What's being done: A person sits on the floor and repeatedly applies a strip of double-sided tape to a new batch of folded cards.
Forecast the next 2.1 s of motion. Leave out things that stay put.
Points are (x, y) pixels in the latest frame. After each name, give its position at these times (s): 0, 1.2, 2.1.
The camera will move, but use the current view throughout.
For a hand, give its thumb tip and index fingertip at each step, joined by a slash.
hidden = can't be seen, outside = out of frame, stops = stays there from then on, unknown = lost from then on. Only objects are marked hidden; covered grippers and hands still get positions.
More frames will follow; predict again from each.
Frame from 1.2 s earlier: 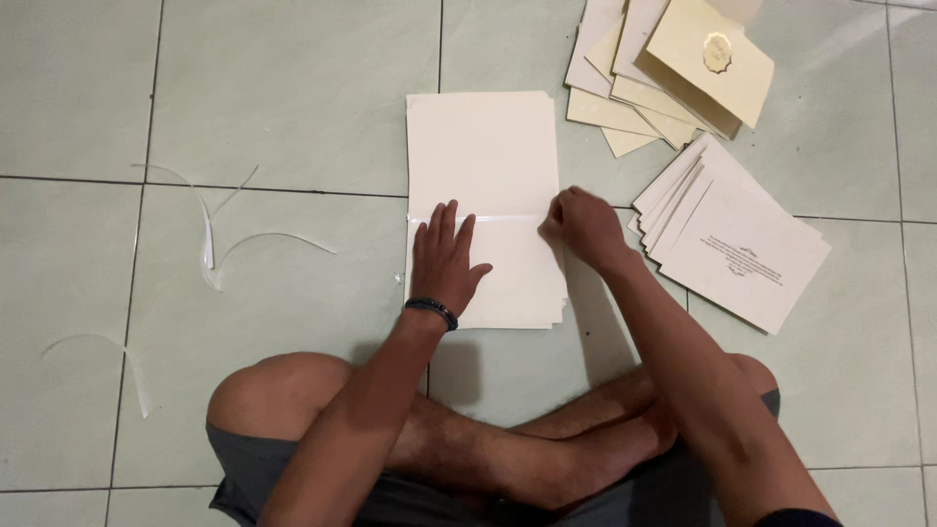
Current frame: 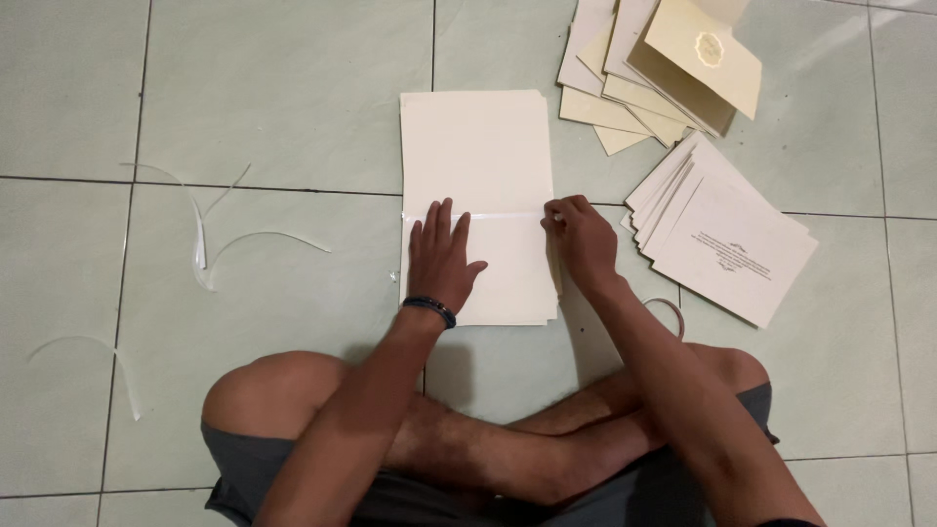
white tape backing strip: (480, 215) (341, 176) (443, 1)
left hand: (484, 264)/(465, 217) (500, 272)/(491, 237) (497, 274)/(489, 241)
right hand: (546, 224)/(550, 218) (322, 189)/(323, 168) (742, 274)/(773, 302)

